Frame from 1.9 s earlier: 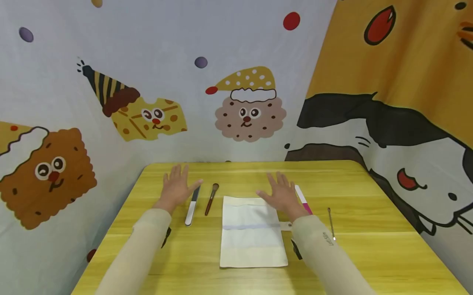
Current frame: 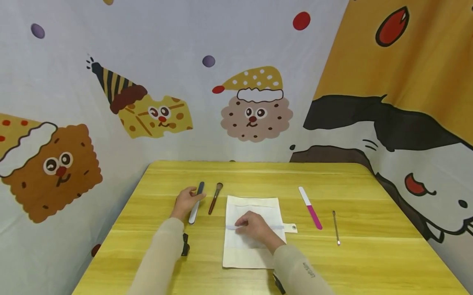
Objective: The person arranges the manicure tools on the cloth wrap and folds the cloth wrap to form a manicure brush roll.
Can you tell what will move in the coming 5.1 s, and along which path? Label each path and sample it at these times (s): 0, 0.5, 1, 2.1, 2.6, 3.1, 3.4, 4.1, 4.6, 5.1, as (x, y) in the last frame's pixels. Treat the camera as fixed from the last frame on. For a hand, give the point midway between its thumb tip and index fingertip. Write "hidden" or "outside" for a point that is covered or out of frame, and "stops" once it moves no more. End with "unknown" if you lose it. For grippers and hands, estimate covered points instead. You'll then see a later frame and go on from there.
gray and white nail file: (197, 203) (197, 203) (197, 203) (199, 197) (219, 196) (229, 197) (230, 201) (232, 211) (232, 220) (231, 221)
left hand: (201, 192) (200, 193) (201, 194) (202, 188) (222, 186) (230, 187) (231, 193) (231, 198) (231, 206) (230, 204)

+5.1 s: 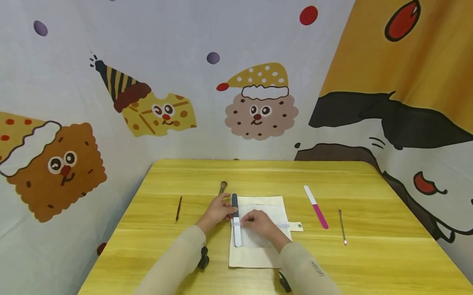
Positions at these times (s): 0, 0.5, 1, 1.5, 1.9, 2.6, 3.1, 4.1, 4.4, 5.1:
left hand: (235, 202) (235, 202) (236, 202) (236, 204) (237, 202) (237, 202) (237, 209) (239, 205) (238, 204) (222, 192)
right hand: (243, 226) (244, 245) (244, 250) (243, 248) (243, 247) (244, 248) (244, 242) (243, 242) (242, 241) (249, 227)

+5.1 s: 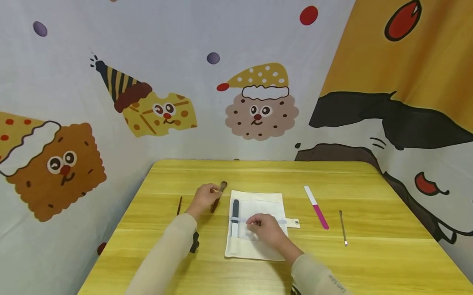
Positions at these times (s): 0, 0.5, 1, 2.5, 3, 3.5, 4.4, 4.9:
fluffy brush with red-brown handle: (218, 197) (218, 197) (219, 195) (219, 193) (237, 192) (245, 200) (247, 216) (248, 221)
left hand: (222, 192) (220, 188) (223, 189) (223, 186) (236, 183) (246, 192) (249, 203) (253, 205)
right hand: (249, 228) (254, 219) stops

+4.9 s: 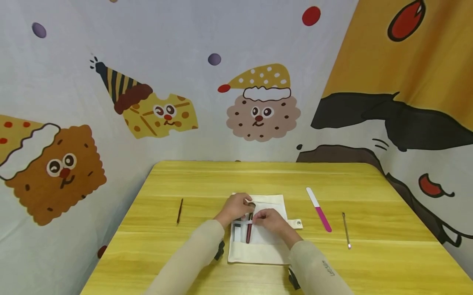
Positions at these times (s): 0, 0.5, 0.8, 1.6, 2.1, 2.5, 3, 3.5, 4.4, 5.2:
fluffy brush with red-brown handle: (250, 224) (248, 229) (249, 233) (249, 233) (249, 233) (249, 233) (249, 233) (249, 226) (248, 222) (249, 228)
left hand: (254, 207) (252, 211) (249, 213) (206, 199) (197, 202) (238, 207) (249, 214) (248, 206) (249, 206) (248, 213)
right hand: (255, 223) (255, 223) (255, 223) (265, 216) (261, 221) (254, 226) (253, 226) (253, 227) (254, 248) (253, 241)

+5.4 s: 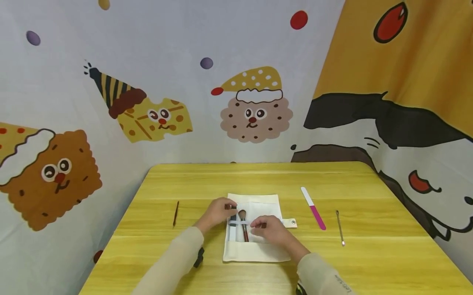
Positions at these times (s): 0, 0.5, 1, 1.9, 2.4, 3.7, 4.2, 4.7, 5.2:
thin red nail brush: (176, 214) (176, 214) (176, 214) (175, 214) (176, 213) (207, 194) (233, 193) (249, 197) (257, 201)
left hand: (238, 210) (201, 197) (176, 200) (177, 210) (179, 210) (209, 188) (236, 186) (250, 190) (257, 191)
right hand: (252, 231) (263, 220) (262, 224) (260, 226) (260, 226) (272, 222) stops

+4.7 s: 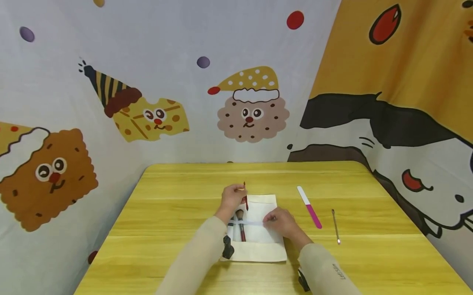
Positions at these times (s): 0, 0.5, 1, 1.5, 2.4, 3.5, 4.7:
thin red nail brush: (245, 197) (253, 200) (260, 211) (261, 219) (262, 228) stops
left hand: (247, 189) (254, 191) (262, 202) (264, 209) (263, 213) (232, 215) (230, 219)
right hand: (267, 224) (267, 223) (268, 222) (267, 223) (267, 222) (308, 197) (309, 203)

